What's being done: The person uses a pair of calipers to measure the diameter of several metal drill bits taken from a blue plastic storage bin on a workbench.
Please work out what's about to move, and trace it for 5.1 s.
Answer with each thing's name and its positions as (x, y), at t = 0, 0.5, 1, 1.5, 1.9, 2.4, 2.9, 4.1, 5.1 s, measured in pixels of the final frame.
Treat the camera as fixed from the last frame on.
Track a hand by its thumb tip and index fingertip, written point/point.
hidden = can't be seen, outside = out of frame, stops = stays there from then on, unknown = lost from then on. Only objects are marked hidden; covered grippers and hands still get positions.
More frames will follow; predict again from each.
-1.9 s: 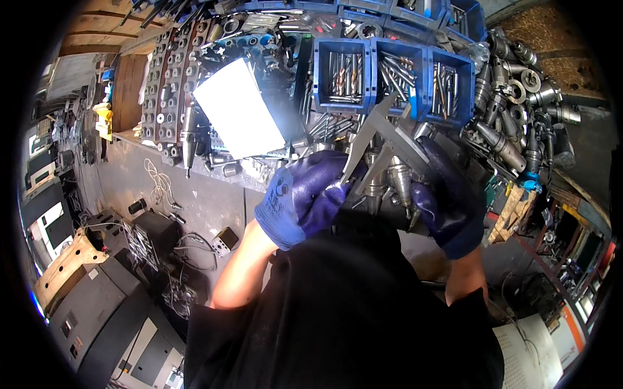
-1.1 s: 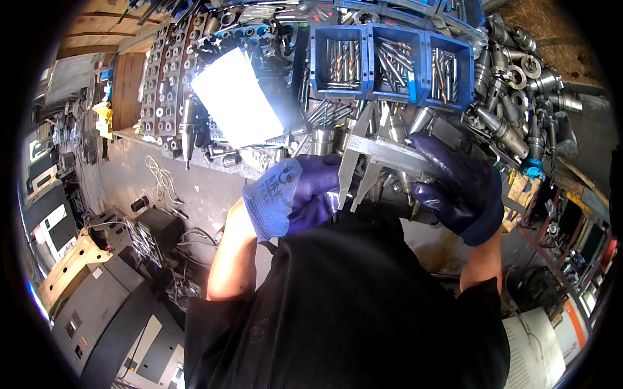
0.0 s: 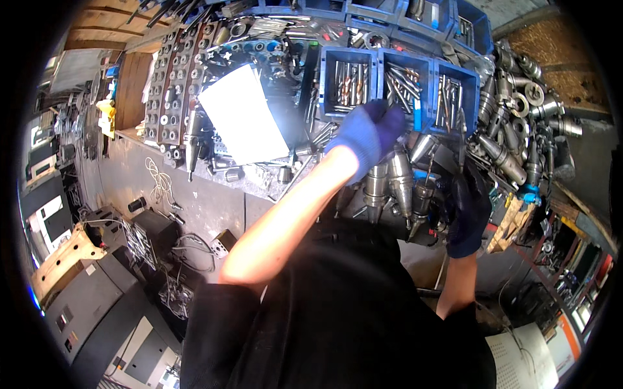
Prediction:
steel vernier calipers: (461, 158) (452, 155) (446, 152) (442, 152) (442, 154) (436, 154) (440, 155) (443, 165) (446, 164)
left hand: (398, 113)/(384, 108) (354, 140)/(355, 130) (352, 127)/(340, 101) (353, 100)/(341, 91) (352, 103)/(341, 86) (350, 104)/(342, 86) (344, 94)/(344, 93) (330, 83)/(336, 79) (333, 87)/(339, 77)
right hand: (459, 178)/(461, 161) (447, 180)/(455, 162) (442, 177)/(450, 158) (439, 176)/(449, 157) (437, 182)/(445, 163) (431, 181)/(440, 160) (435, 183)/(443, 163) (435, 193)/(446, 173) (437, 193)/(448, 174)

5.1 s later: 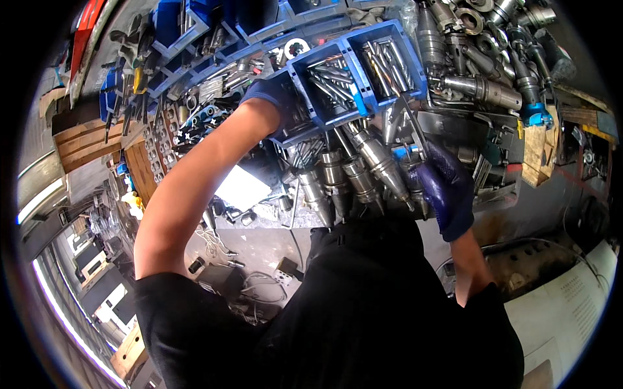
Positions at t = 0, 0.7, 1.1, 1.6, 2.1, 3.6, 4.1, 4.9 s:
steel vernier calipers: (418, 131) (399, 132) (396, 131) (346, 142) (316, 173) (324, 182) (318, 186) (318, 187)
steel drill bit: hidden hidden hidden (284, 193) (285, 222) (291, 227) stops
left hand: (285, 111)/(289, 98) (272, 126)/(279, 120) (278, 128)/(282, 122) (280, 199)/(289, 183) (281, 227)/(287, 206) (287, 232)/(292, 211) (284, 229)/(291, 217) (286, 235)/(293, 211)
right hand: (419, 167)/(426, 141) (404, 165)/(408, 141) (402, 164)/(407, 140) (369, 181)/(368, 138) (348, 206)/(334, 157) (362, 210)/(343, 159) (355, 214)/(338, 165) (358, 215)/(336, 170)

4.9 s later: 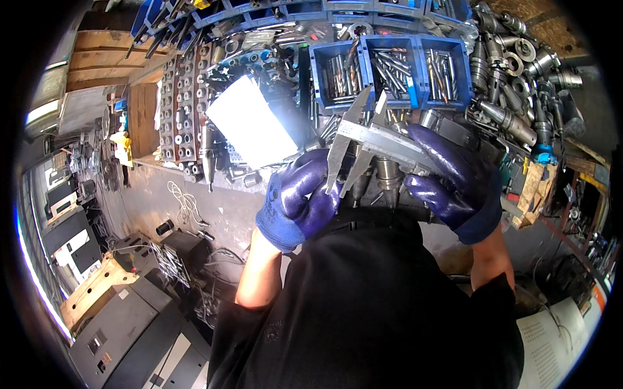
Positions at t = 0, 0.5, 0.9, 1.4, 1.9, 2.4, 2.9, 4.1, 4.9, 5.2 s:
steel vernier calipers: (388, 143) (388, 146) (387, 148) (387, 148) (430, 123) (451, 126) (442, 125) (442, 123) (450, 138) (433, 153)
steel drill bit: (335, 185) (334, 186) (332, 186) (333, 185) (353, 159) (388, 60) hidden hidden hidden hidden
left hand: (328, 190)/(342, 166) (321, 184)/(338, 172) (318, 185)/(338, 170) (327, 185)/(338, 169) (346, 165)/(357, 152) (389, 75)/(385, 69) (356, 57)/(349, 56) (343, 85)/(344, 85) (354, 91)/(344, 76) (382, 212)/(403, 191)
right hand: (415, 181)/(416, 130) (413, 180)/(416, 131) (412, 181)/(415, 128) (411, 183)/(413, 132) (432, 161)/(440, 129) (450, 159)/(455, 135) (442, 155)/(446, 131) (442, 153)/(444, 133) (446, 163)/(449, 142) (418, 181)/(414, 166)

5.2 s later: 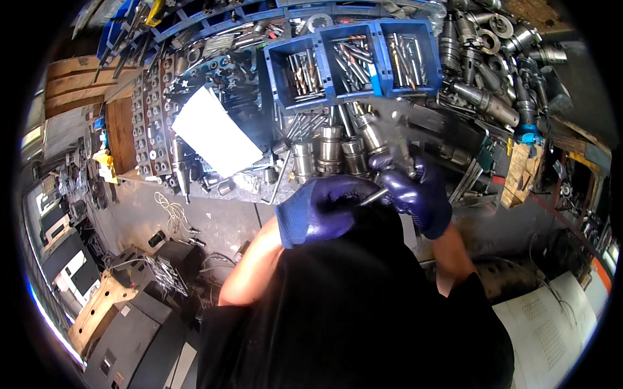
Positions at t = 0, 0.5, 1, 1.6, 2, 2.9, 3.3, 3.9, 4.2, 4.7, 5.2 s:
steel vernier calipers: (401, 144) (356, 169) (359, 157) (351, 158) (350, 166) (351, 174) (354, 169) (353, 172) (354, 172) (353, 175) (363, 174)
thick silver drill bit: (373, 197) (335, 180) (310, 197) (302, 207) (302, 210) (301, 209) (302, 211) (303, 212) (304, 212) (302, 214) (307, 219)
left hand: (349, 212)/(371, 188) (314, 184)/(321, 170) (304, 203)/(313, 192) (314, 209)/(312, 183) (315, 208)/(305, 185) (310, 207)/(306, 184) (315, 210)/(306, 187) (309, 210)/(309, 187) (312, 209)/(310, 186) (312, 209)/(311, 186) (320, 219)/(317, 196)
right hand: (387, 176)/(382, 160) (353, 191)/(353, 173) (371, 193)/(374, 154) (374, 197)/(380, 150) (372, 203)/(375, 154) (378, 208)/(378, 161) (379, 206)/(383, 156) (377, 207)/(380, 158) (377, 209)/(378, 159) (376, 209)/(379, 158) (380, 206)/(386, 160)

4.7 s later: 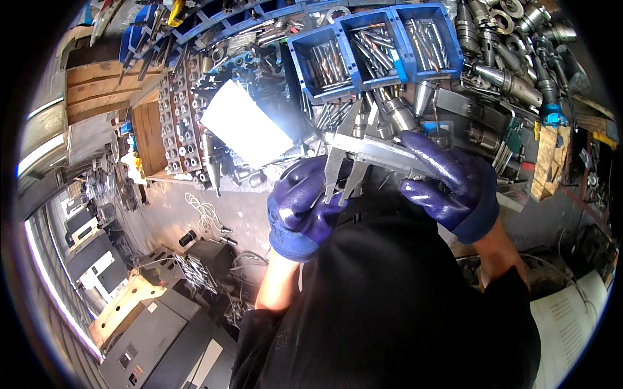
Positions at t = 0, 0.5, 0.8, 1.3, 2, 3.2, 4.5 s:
steel vernier calipers: (384, 154) (394, 151) (404, 160) (368, 201) (368, 237) (366, 213) (462, 120)
thick silver drill bit: (334, 194) (339, 199) (370, 212) (352, 227) (309, 249) (305, 243) hidden
left hand: (344, 190)/(342, 166) (352, 199)/(348, 175) (381, 222)/(375, 198) (351, 231)/(351, 190) (291, 271)/(302, 249) (288, 267)/(291, 242) (374, 101)/(368, 85)
right hand: (409, 189)/(409, 134) (412, 185)/(416, 136) (381, 211)/(382, 186) (363, 231)/(364, 216) (340, 239)/(335, 229) (337, 225)/(330, 216) (443, 141)/(432, 148)

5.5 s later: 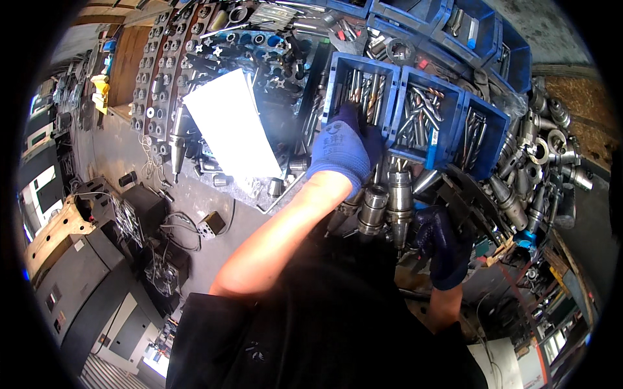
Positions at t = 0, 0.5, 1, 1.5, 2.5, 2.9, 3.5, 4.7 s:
steel vernier calipers: (463, 207) (465, 210) (454, 216) (422, 230) (371, 226) (352, 249) (339, 266) (332, 280)
copper-tipped drill bit: hidden hidden (343, 211) (320, 245) (287, 247) (293, 268) (284, 270) (278, 266)
left hand: (370, 128)/(355, 110) (369, 110)/(358, 93) (356, 218)/(364, 194) (332, 256)/(339, 232) (289, 265)/(299, 240) (297, 271)/(298, 252) (291, 265)/(289, 251) (287, 264)/(285, 247)
right hand: (436, 215)/(429, 206) (435, 217)/(425, 217) (423, 229)/(420, 214) (401, 256)/(411, 227) (373, 266)/(393, 233) (360, 285)/(383, 254) (351, 299)/(374, 270) (347, 309)/(365, 278)

